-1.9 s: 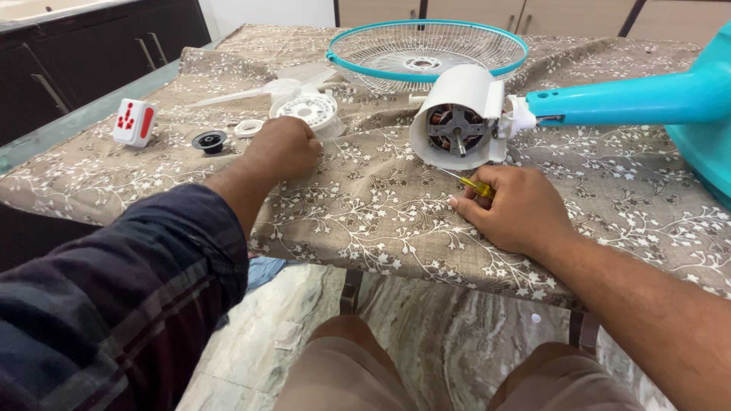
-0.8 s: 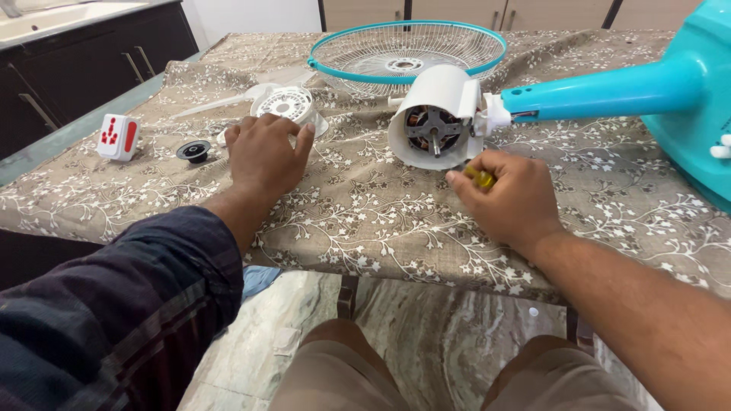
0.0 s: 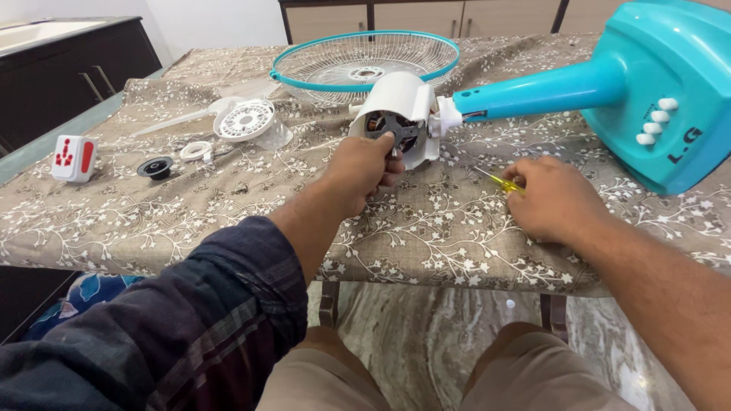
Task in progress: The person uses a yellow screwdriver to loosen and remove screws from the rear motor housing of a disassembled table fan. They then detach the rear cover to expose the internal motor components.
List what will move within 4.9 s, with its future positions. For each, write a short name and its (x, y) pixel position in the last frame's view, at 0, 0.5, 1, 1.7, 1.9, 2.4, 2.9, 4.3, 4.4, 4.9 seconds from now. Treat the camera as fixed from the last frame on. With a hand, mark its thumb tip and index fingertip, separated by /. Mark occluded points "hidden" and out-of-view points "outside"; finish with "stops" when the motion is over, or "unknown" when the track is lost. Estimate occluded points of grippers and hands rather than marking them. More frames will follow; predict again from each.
turquoise table fan with white motor housing: (493, 100) (499, 103) (496, 100) (500, 109) (502, 107) (501, 109) (505, 108) stops
left hand: (392, 133)/(396, 158) (343, 106)/(350, 118) (356, 99)/(370, 104) (347, 110)/(348, 131) (347, 110)/(360, 133) (352, 116)/(358, 129) (360, 120)/(368, 132) (354, 107)/(364, 121) (351, 109)/(365, 133) (357, 109)/(364, 131)
right hand: (509, 195)/(508, 175) (551, 70)/(519, 101) (567, 78)/(517, 85) (552, 84)/(528, 91) (554, 88)/(531, 91) (556, 87)/(531, 90) (563, 87)/(537, 90) (570, 83)/(541, 91) (569, 83)/(540, 91) (579, 77)/(541, 90)

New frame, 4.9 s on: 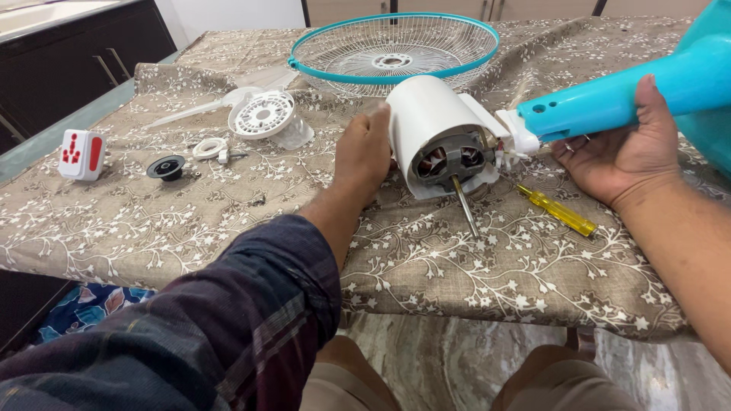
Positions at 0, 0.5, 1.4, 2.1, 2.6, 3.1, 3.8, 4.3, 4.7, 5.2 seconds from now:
turquoise table fan with white motor housing: (560, 113) (561, 113) (532, 116) (516, 111) (510, 115) stops
small white oscillation knob: hidden hidden (375, 136) (365, 149) (358, 158) stops
left hand: (380, 106)/(386, 130) (376, 103)/(387, 149) (368, 127)/(371, 145) (365, 149)/(374, 176) (340, 142)/(356, 162) (342, 140)/(357, 168) (357, 164)/(352, 158) (358, 166)/(351, 161) (352, 143)/(363, 154) (351, 147)/(364, 159)
right hand: (652, 74)/(596, 87) (666, 72)/(600, 85) (618, 72)/(553, 100) (404, 168)/(425, 107) (401, 183)/(417, 119) (401, 180)/(414, 117) (403, 183)/(416, 118) stops

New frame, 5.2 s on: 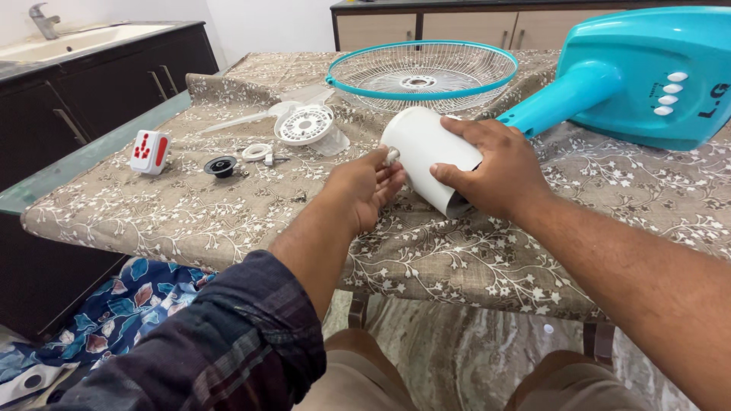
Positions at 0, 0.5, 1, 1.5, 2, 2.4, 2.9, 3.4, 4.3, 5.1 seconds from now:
turquoise table fan with white motor housing: (525, 116) (528, 117) (525, 117) (534, 118) (525, 114) (554, 87) (572, 99) stops
small white oscillation knob: (392, 154) (396, 153) (392, 154) (397, 151) (403, 147) (480, 153) (524, 168) (519, 157) (516, 166) (513, 165)
left hand: (386, 145)/(395, 158) (394, 154)/(390, 164) (396, 161)/(373, 143) (397, 150)/(399, 156) (396, 142)/(403, 147) (478, 142)/(483, 152) (509, 165)/(527, 186) (526, 171)/(512, 178) (517, 155)/(534, 176) (497, 154)/(503, 168)
right hand: (436, 174)/(447, 122) (439, 174)/(450, 122) (437, 174)/(449, 123) (437, 175)/(468, 106) (494, 182)/(508, 198) (578, 136)/(603, 142) (652, 141)/(667, 137) (539, 181)/(580, 131) (540, 173)/(592, 120) (537, 174)/(590, 121)

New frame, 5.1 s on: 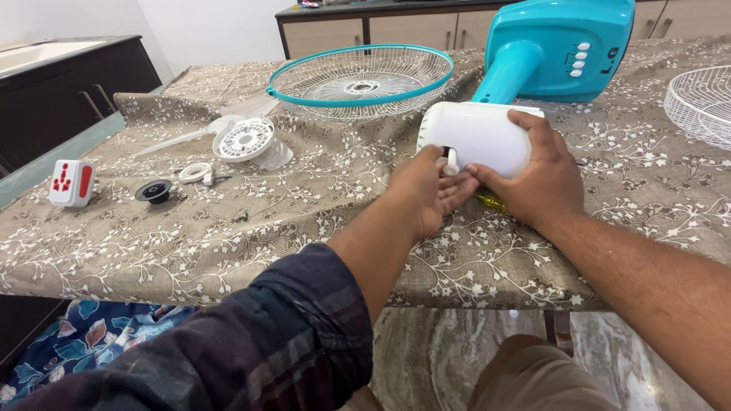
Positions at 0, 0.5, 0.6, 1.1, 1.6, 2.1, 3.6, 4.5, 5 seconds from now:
left hand: (437, 154)/(444, 168) (444, 166)/(448, 169) (445, 157)/(451, 169) (424, 177)/(428, 127) (429, 206)/(432, 132) (427, 200)/(429, 132) (433, 190)/(427, 131) (430, 193)/(424, 133) (422, 191)/(425, 135)
right hand: (474, 171)/(515, 116) (471, 173)/(514, 118) (471, 172)/(515, 117) (495, 141)/(533, 125) (445, 154)/(444, 170) (452, 153)/(445, 174) (453, 163)/(439, 166) (446, 159)/(433, 172) (445, 156)/(436, 173)

